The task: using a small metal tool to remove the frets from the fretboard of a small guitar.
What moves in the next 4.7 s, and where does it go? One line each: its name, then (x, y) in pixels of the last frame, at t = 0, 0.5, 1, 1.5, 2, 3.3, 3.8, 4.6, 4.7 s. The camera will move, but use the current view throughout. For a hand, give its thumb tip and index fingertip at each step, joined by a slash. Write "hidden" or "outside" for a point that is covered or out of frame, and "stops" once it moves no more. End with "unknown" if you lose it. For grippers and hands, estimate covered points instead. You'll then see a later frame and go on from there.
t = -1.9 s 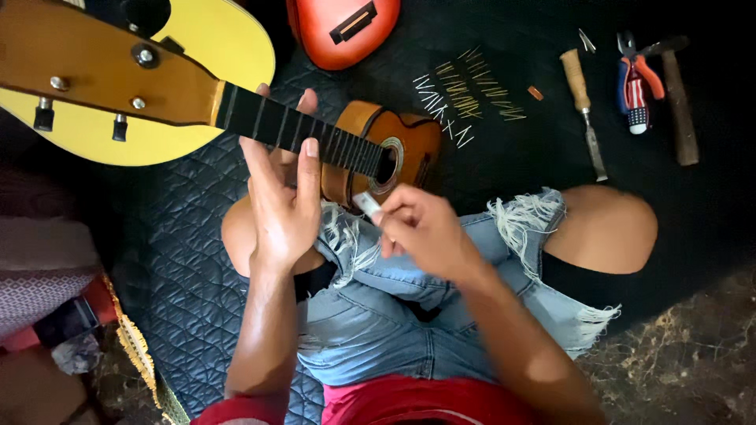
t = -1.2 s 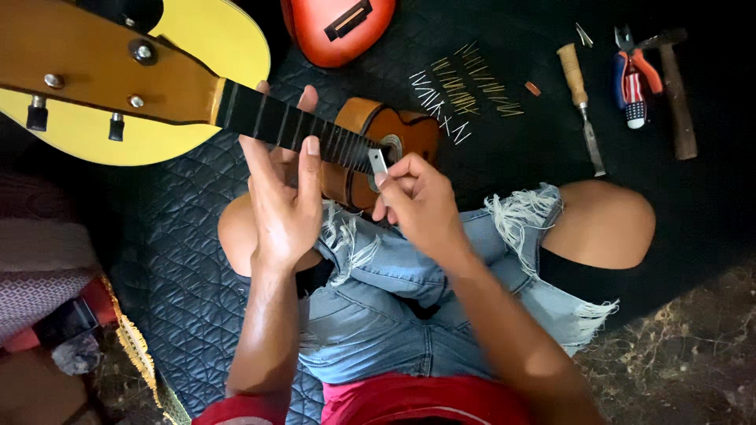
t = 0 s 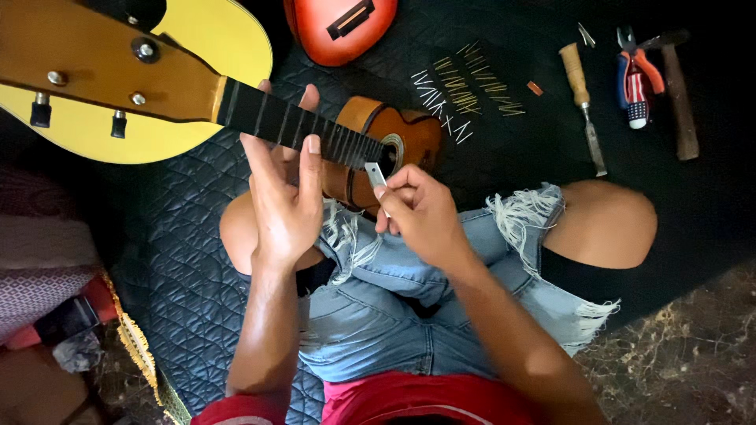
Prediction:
small orange-brown guitar: (345, 144) (346, 147) (347, 146) (347, 144) (348, 146) (352, 145) (350, 145) (345, 136) (340, 127)
small flat metal blade: (377, 179) (393, 162) (393, 159) (383, 176) (397, 159) (401, 160) (388, 182) (410, 168) (416, 166)
left hand: (310, 145)/(261, 93) (312, 144)/(265, 93) (320, 140)/(258, 86) (316, 143)/(268, 91) (316, 146)/(265, 93) (322, 137)/(269, 86) (318, 144)/(272, 92) (343, 145)/(288, 89) (361, 152)/(302, 114)
right hand: (379, 193)/(380, 192) (393, 171)/(393, 173) (393, 169)/(393, 171) (385, 191)/(386, 193) (399, 170)/(398, 171) (403, 170)/(403, 170) (391, 197)/(391, 197) (411, 177)/(411, 180) (416, 173)/(415, 177)

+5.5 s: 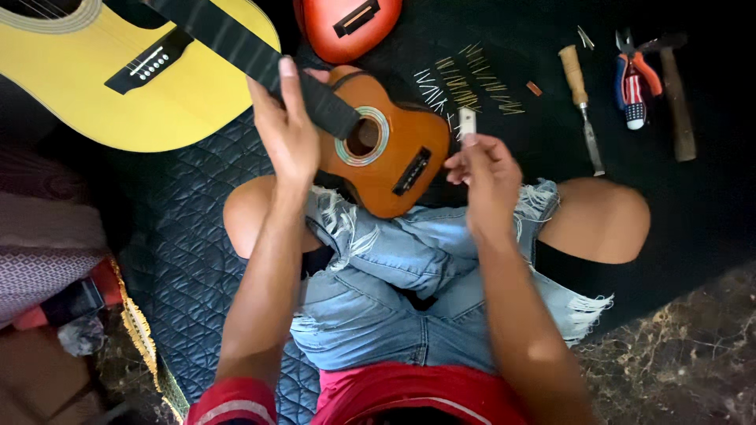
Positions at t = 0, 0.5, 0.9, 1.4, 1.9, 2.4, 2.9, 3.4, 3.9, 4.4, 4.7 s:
small orange-brown guitar: (331, 112) (344, 127) (355, 131) (359, 125) (366, 126) (366, 122) stops
small flat metal blade: (468, 126) (510, 114) (487, 121) (469, 121) (433, 135) (387, 136) stops
left hand: (284, 69)/(283, 59) (294, 80)/(311, 86) (334, 96)/(328, 93) (383, 152)/(337, 83) (383, 158)/(326, 69) stops
right hand: (467, 141)/(464, 137) (511, 130)/(506, 126) (489, 134)/(488, 130) (477, 138)/(481, 120) (444, 152)/(451, 127) (398, 156)/(401, 141) (395, 154)/(395, 139) stops

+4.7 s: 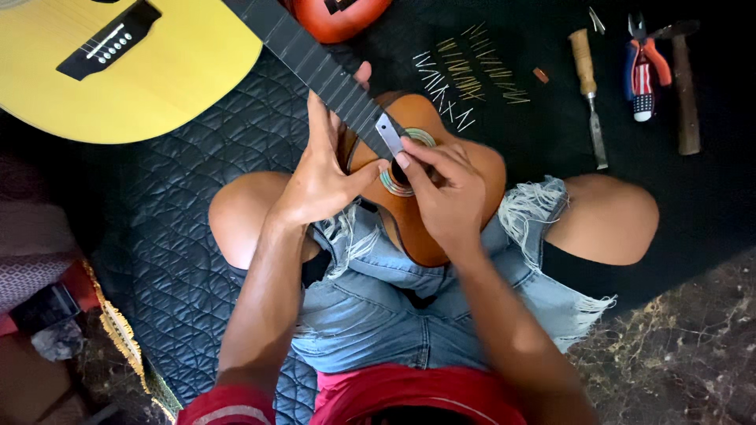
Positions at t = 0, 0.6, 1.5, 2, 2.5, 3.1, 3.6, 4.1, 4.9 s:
small flat metal blade: (390, 133) (391, 133) (390, 130) (389, 132) (408, 128) (395, 128) stops
right hand: (400, 157)/(403, 142) (400, 156)/(405, 140) (402, 154)/(406, 138) (397, 157)/(403, 140) (415, 155)/(422, 133) (404, 154)/(412, 133) (403, 151)/(407, 132) stops

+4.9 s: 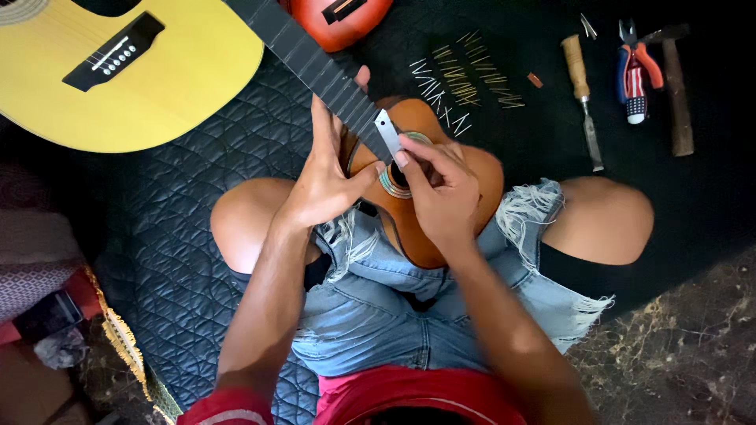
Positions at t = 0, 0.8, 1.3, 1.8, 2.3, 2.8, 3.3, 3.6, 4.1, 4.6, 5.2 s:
small orange-brown guitar: (366, 124) (367, 124) (374, 125) (367, 128) (324, 118) (333, 112) (334, 111) (341, 104) (345, 107) (343, 113) (344, 114)
small flat metal blade: (389, 133) (395, 134) (450, 118) (492, 105) (556, 38) (560, 60) (557, 61) (560, 62) stops
left hand: (395, 159)/(320, 64) (392, 160)/(322, 66) (405, 159)/(327, 65) (368, 126)/(323, 74) (301, 100)/(273, 75) (303, 93)/(285, 60) (294, 89)/(284, 59) (309, 78)/(308, 57) (356, 105)/(326, 76) (327, 95)/(315, 69) (264, 64)/(297, 83)
right hand: (398, 156)/(400, 140) (404, 157)/(408, 138) (453, 142)/(464, 120) (489, 132)/(507, 109) (558, 66)/(579, 39) (561, 84)/(573, 62) (561, 86)/(572, 64) (551, 86)/(568, 62) stops

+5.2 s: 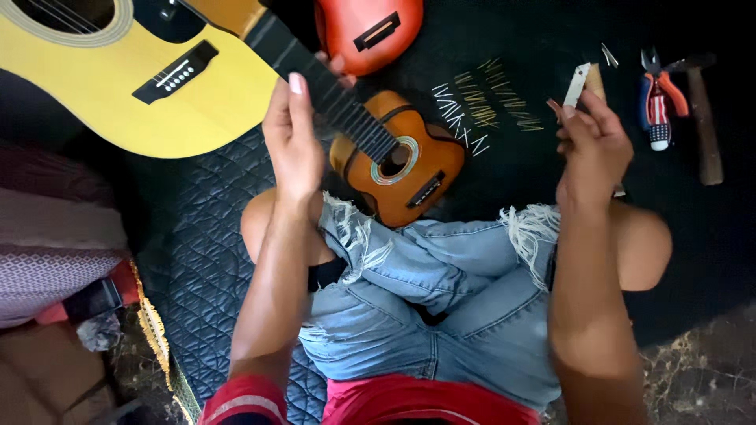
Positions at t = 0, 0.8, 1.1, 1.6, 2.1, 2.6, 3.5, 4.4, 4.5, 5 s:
small orange-brown guitar: (360, 126) (377, 132) (381, 128) (372, 127) (379, 124) (403, 120) (396, 126) (411, 128) (411, 131) (394, 129)
left hand: (294, 82)/(321, 99) (356, 95)/(328, 49) (375, 105)/(348, 53) (337, 73)/(338, 34) (355, 73)/(350, 35) (412, 129)/(386, 64) (380, 87)/(379, 80) (413, 125)/(399, 61) (414, 128)/(400, 66) (387, 106)/(372, 78)

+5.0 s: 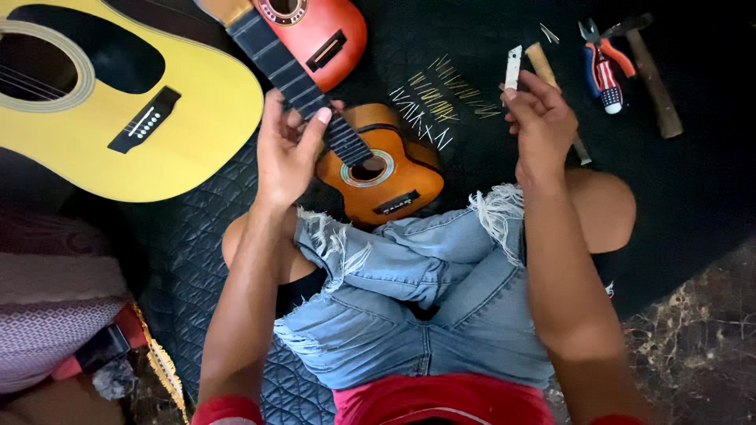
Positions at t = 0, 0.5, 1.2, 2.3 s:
small orange-brown guitar: (338, 136) (334, 137) (297, 156) (370, 201)
small flat metal blade: (513, 70) (513, 70) (507, 70) (476, 145)
left hand: (326, 115)/(308, 93) (323, 112)/(300, 91) (238, 93)/(242, 93) (321, 123)/(354, 132)
right hand: (509, 93)/(520, 71) (510, 92)/(521, 73) (506, 93)/(517, 71) (489, 137)/(491, 128)

